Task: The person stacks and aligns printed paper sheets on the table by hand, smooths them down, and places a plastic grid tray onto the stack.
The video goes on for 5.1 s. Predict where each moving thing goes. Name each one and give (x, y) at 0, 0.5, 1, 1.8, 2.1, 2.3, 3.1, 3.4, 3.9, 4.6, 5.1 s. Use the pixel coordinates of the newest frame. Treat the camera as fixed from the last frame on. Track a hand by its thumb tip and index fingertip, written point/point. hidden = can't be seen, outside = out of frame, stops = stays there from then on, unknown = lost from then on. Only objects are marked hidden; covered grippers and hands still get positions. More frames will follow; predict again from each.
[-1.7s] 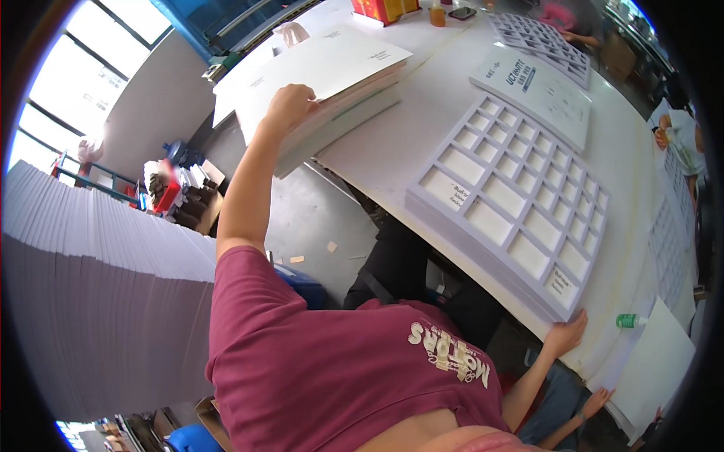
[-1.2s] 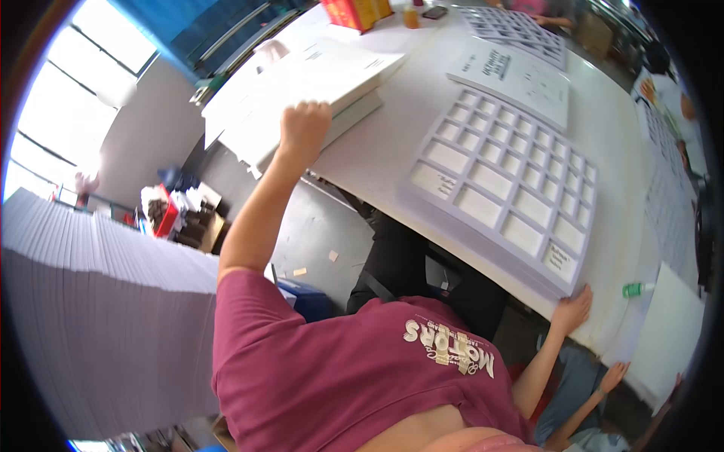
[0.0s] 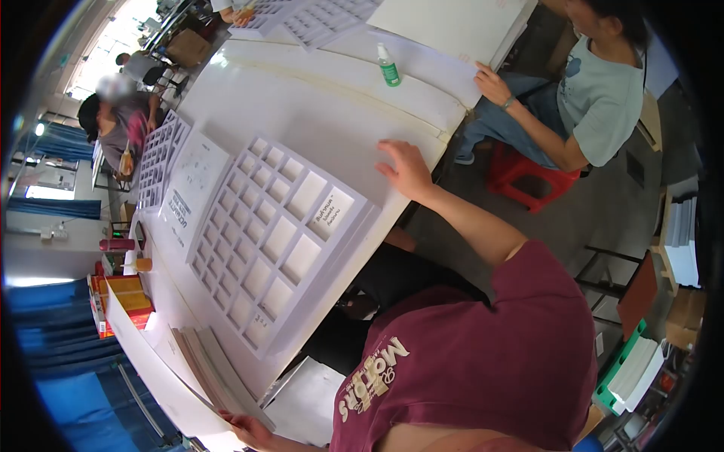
white printed paper sheet: (158, 379) (197, 239) (235, 260) (246, 256) (243, 252) (242, 244) (247, 275) (249, 277) (246, 284) (254, 288) (247, 300)
left hand: (223, 423)/(215, 413) (214, 363)/(201, 356) (225, 344)/(217, 332) (226, 342)/(219, 331) (226, 341)/(219, 330) (228, 340)/(219, 327) (229, 339)/(222, 328) (228, 339)/(222, 329) (229, 340)/(225, 331) (236, 335)/(222, 326) (235, 340)/(225, 326)
right hand: (379, 166)/(382, 146) (320, 146)/(302, 157) (347, 187)/(340, 175) (347, 195)/(341, 180) (350, 195)/(343, 180) (351, 196)/(344, 179) (350, 225)/(335, 214) (351, 262)/(325, 248) (332, 295)/(304, 277) (318, 317)/(285, 312) (315, 319)/(284, 313)

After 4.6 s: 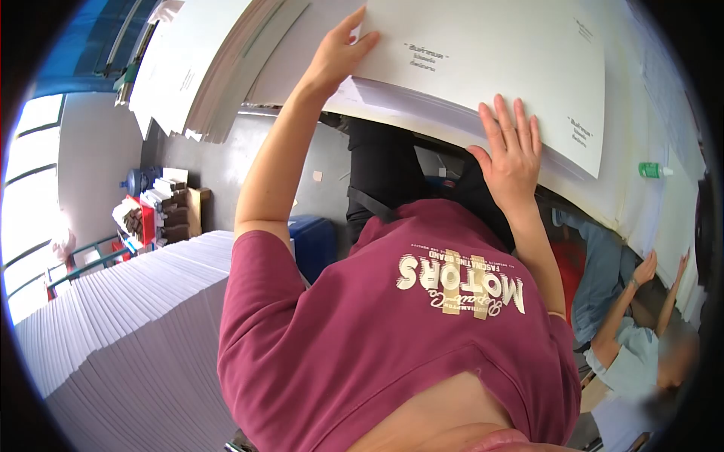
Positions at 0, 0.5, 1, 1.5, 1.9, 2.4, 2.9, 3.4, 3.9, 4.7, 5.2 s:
white printed paper sheet: (498, 59) (492, 54) (493, 56) (491, 46) (466, 22) (464, 25) (477, 30) (484, 38) (489, 43) (485, 60) (496, 56)
left hand: (379, 36)/(373, 13) (370, 36)/(378, 17) (373, 40)/(371, 20) (372, 42)/(365, 17) (365, 40)/(361, 18) (361, 41)/(365, 25) outside outside outside outside outside
right hand: (474, 147)/(483, 107) (470, 143)/(478, 105) (467, 143)/(479, 105) (378, 129)/(368, 77) (382, 130)/(359, 75) (383, 131)/(361, 74) (388, 131)/(365, 73) (393, 125)/(367, 71) (395, 126)/(373, 69) (547, 17)/(577, 19) (584, 132)/(607, 109)

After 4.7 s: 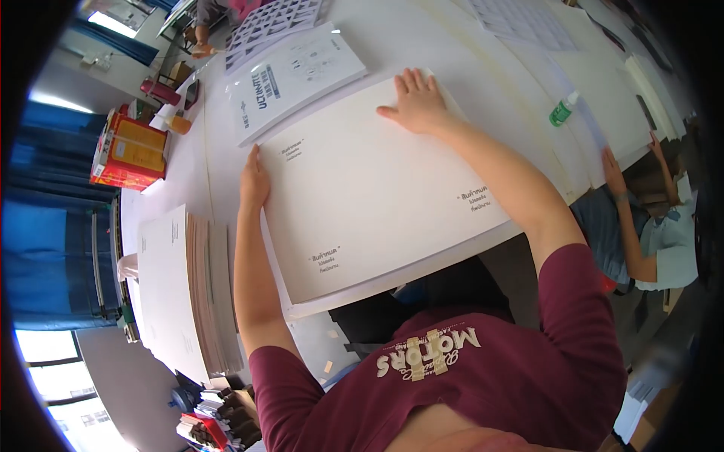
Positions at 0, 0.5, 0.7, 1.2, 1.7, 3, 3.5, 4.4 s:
white plastic grid tray: (275, 25) (275, 25) (275, 25) (275, 25) (275, 25) (275, 25) (275, 25) outside
left hand: (256, 159)/(254, 144) (266, 185)/(259, 168) (287, 222)/(270, 200) (349, 304)/(324, 284) (292, 296)/(285, 284) (207, 222)/(218, 212) (221, 164)/(236, 161) (112, 18)/outside
right hand: (381, 108)/(401, 74) (477, 190)/(481, 142) (490, 251)/(501, 191) (483, 254)/(483, 225) (509, 200)/(509, 185) (502, 168)/(511, 153) (510, 168)/(512, 149) (510, 167)/(518, 153)

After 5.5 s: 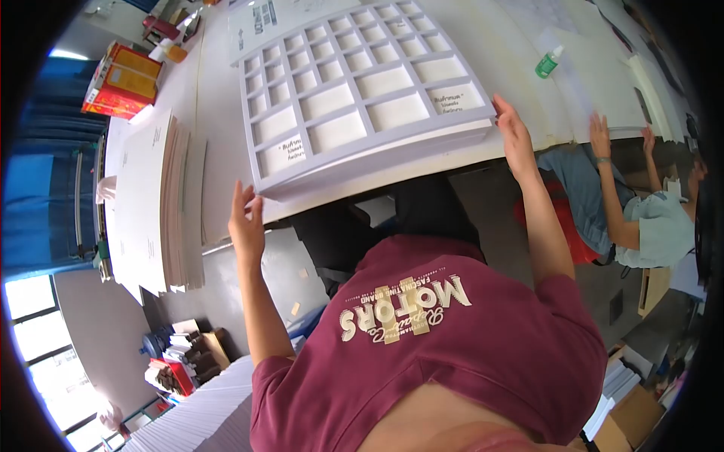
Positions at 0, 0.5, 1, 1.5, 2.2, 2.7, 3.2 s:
white printed paper sheet: (141, 203) (141, 203) (137, 207) (139, 205) (113, 209) (145, 217) (124, 245)
left hand: (256, 196)/(241, 182) (266, 191)/(259, 192) (153, 245)/(149, 256) (157, 271)/(157, 269) (115, 259)/(113, 254) (168, 272)/(162, 300) (144, 311)/(140, 307)
right hand: (499, 113)/(500, 94) (480, 128)/(488, 111) (530, 121)/(518, 109) (529, 104)/(517, 97) (534, 102)/(527, 96) (533, 91)/(524, 86) (529, 79)/(520, 74)

